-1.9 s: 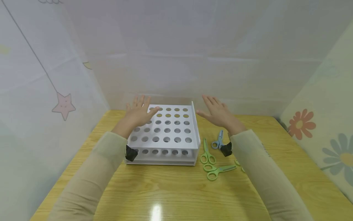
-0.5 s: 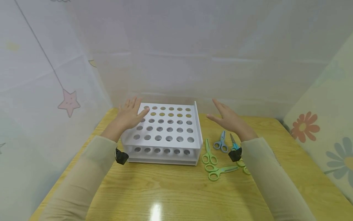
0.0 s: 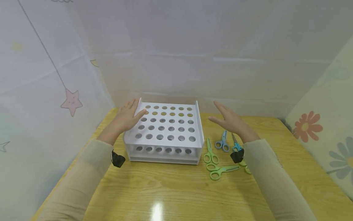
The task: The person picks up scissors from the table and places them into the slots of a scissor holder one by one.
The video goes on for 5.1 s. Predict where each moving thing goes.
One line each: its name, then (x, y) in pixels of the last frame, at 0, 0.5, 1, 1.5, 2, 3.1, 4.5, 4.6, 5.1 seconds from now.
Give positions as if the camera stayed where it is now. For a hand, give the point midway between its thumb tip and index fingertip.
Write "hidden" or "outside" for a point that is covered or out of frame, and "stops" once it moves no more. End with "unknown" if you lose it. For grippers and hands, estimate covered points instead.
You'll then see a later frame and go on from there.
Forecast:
left hand: (145, 103) (142, 109) (139, 115) (136, 119) stops

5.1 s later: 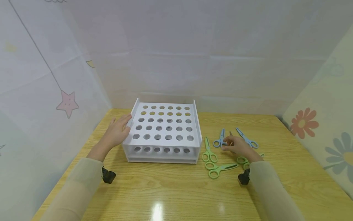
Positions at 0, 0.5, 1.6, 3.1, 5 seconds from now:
light blue scissors: (221, 140) (221, 140) (220, 137) (222, 102) (200, 115)
right hand: (226, 146) (226, 149) (229, 144) (235, 107) (218, 110)

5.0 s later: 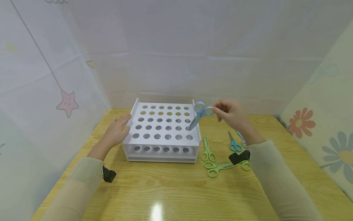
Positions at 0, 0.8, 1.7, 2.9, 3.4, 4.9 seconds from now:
light blue scissors: (199, 115) (194, 124) (191, 132) (189, 135) stops
right hand: (217, 110) (209, 120) (202, 129) (199, 132) (203, 130) (215, 143)

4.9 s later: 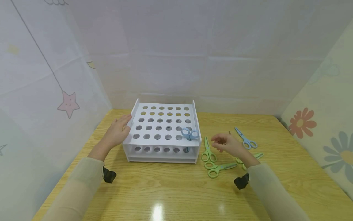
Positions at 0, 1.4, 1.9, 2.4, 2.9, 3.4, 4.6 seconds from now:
light green scissors: (207, 151) (207, 151) (207, 151) (208, 151) (207, 150) (209, 140) (208, 110)
right hand: (215, 143) (218, 160) (219, 162) (220, 163) (219, 158) (221, 142) (224, 112)

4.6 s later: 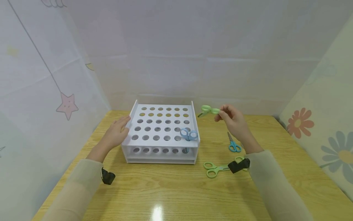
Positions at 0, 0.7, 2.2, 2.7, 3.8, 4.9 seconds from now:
light green scissors: (207, 110) (197, 117) (187, 127) stops
right hand: (223, 113) (212, 114) (199, 123) (198, 124) (204, 123) (230, 126)

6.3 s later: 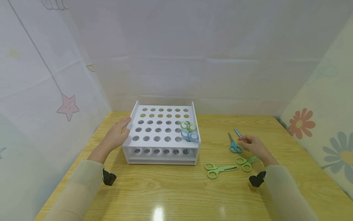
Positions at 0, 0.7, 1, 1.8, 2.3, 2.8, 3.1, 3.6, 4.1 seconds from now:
teal scissors with metal blades: (233, 144) (233, 144) (233, 144) (232, 144) (232, 141) (231, 133) (230, 128) (224, 114) (214, 107)
right hand: (243, 141) (243, 148) (242, 150) (242, 153) (242, 147) (241, 139) (240, 133) (235, 119) (225, 111)

